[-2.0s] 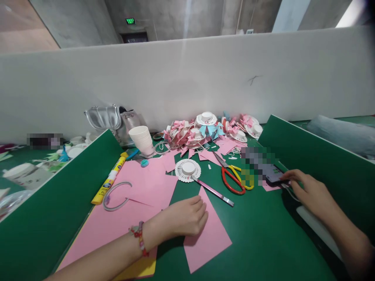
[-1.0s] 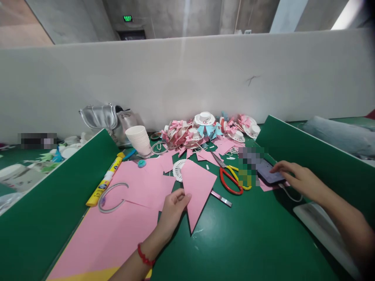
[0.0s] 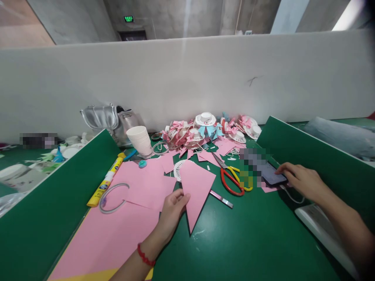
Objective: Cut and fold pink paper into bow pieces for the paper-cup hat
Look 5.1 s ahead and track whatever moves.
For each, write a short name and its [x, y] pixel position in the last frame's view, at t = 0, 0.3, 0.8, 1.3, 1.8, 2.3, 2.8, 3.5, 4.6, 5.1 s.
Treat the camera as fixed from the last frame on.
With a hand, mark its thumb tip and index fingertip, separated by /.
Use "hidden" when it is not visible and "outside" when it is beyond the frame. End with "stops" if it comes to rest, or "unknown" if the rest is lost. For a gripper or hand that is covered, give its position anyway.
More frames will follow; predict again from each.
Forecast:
pink paper piece: [197, 190] [198, 190] [197, 190] [198, 189] [197, 189] [197, 190] [197, 190] [197, 190] [197, 191] [200, 213]
right hand: [284, 170]/[277, 174] [276, 171]/[270, 174] [268, 169]/[261, 169] [276, 165]/[270, 165] [272, 173]/[263, 171] unknown

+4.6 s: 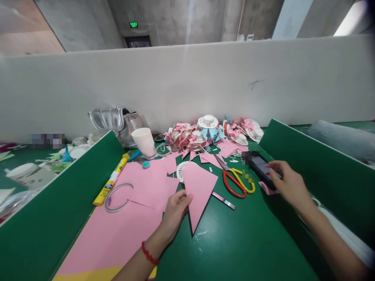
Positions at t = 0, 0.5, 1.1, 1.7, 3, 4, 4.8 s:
pink paper piece: [199, 191] [203, 213] [198, 230] [197, 201] [193, 186] [206, 194] [210, 185]
left hand: [195, 194]/[196, 199] [197, 198]/[198, 204] [200, 204]/[203, 194] [187, 190]/[187, 192] [188, 195]/[191, 193] [210, 198]/[215, 202] [212, 188]/[214, 202]
right hand: [267, 171]/[265, 168] [207, 201]/[209, 205] [203, 208]/[203, 201] [209, 201]/[211, 189] [211, 204]/[212, 201] [211, 189]/[211, 174] [220, 173]/[208, 171]

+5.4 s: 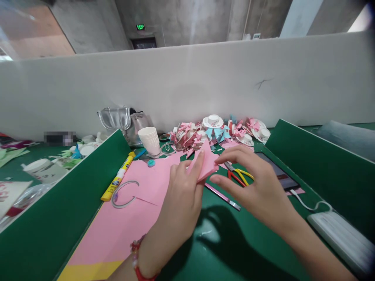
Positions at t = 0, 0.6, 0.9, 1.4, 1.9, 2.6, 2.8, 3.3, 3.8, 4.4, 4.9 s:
pink paper piece: [206, 163] [205, 179] [206, 183] [207, 184] [212, 220] [212, 219] [212, 220] [214, 217] [211, 180] [205, 177] [207, 171]
left hand: [199, 179]/[205, 152] [204, 171]/[205, 170] [206, 172]/[207, 173] [206, 172]/[207, 175] [200, 224]/[206, 216] [204, 269]/[213, 235] outside/[211, 259] [197, 177]/[195, 194] [202, 161]/[195, 149] [199, 155]/[202, 148] [218, 185]/[228, 178]
right hand: [212, 177]/[216, 166] [212, 174]/[214, 181] [213, 173]/[213, 182] [214, 172]/[214, 183] [209, 203]/[221, 210] [214, 204]/[213, 205] [214, 203]/[218, 208] [218, 195]/[232, 205] [217, 168]/[225, 181] [215, 165]/[210, 166] [216, 166]/[213, 165]

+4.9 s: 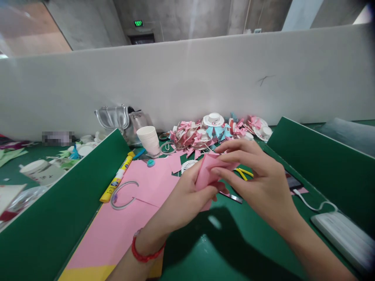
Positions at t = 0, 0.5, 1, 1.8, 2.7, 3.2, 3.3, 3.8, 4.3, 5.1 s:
pink paper piece: [209, 173] [214, 176] [215, 178] [215, 189] [209, 176] [208, 174] [207, 171] [211, 177] [218, 186] [222, 186]
left hand: [220, 188]/[231, 180] [226, 181]/[226, 188] [227, 179]/[223, 192] [220, 172]/[227, 188] [203, 174]/[203, 181] [203, 172]/[202, 168] [200, 167]/[199, 164] [204, 170]/[207, 168] [211, 178]/[220, 182] [215, 179]/[221, 182]
right hand: [218, 168]/[215, 168] [224, 168]/[227, 165] [225, 166]/[222, 164] [226, 164]/[223, 167] [223, 167]/[224, 170] [227, 165]/[227, 169] [229, 165]/[229, 168] [226, 173]/[225, 176] [217, 176]/[214, 176] [218, 178]/[216, 182]

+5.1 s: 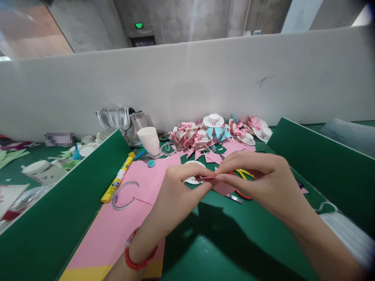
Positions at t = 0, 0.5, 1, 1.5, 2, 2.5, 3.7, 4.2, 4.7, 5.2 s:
pink paper piece: [221, 186] [208, 172] [207, 141] [199, 148] [197, 147] [196, 148] [207, 194] [201, 202] [197, 202] [197, 202]
left hand: [215, 179]/[221, 182] [202, 175]/[207, 184] [176, 149]/[162, 128] [196, 157]/[196, 152] [192, 156]/[191, 154] [191, 159]/[176, 165] [214, 180]/[219, 177] [204, 188]/[216, 187] [204, 187]/[214, 189] [209, 178]/[211, 190]
right hand: [218, 178]/[216, 181] [220, 166]/[218, 163] [233, 146]/[238, 145] [221, 155]/[224, 156] [220, 159]/[225, 162] [221, 156]/[233, 156] [220, 167]/[216, 168] [220, 175]/[217, 180] [218, 176]/[215, 180] [215, 175]/[212, 180]

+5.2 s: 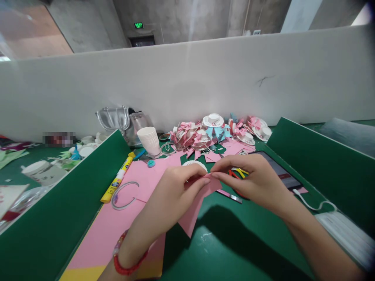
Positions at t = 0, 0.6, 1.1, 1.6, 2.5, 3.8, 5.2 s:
pink paper piece: [197, 202] [198, 203] [198, 201] [205, 181] [209, 160] [214, 174] [210, 184]
left hand: [208, 178]/[211, 189] [209, 178]/[212, 190] [210, 179]/[213, 187] [208, 180]/[211, 188] [212, 183]/[216, 163] [198, 168]/[203, 171] [205, 172]/[208, 179]
right hand: [215, 175]/[211, 179] [216, 176]/[216, 181] [214, 179]/[213, 183] [213, 181]/[211, 184] [221, 167]/[227, 174] [219, 168]/[220, 165] [213, 176]/[213, 177]

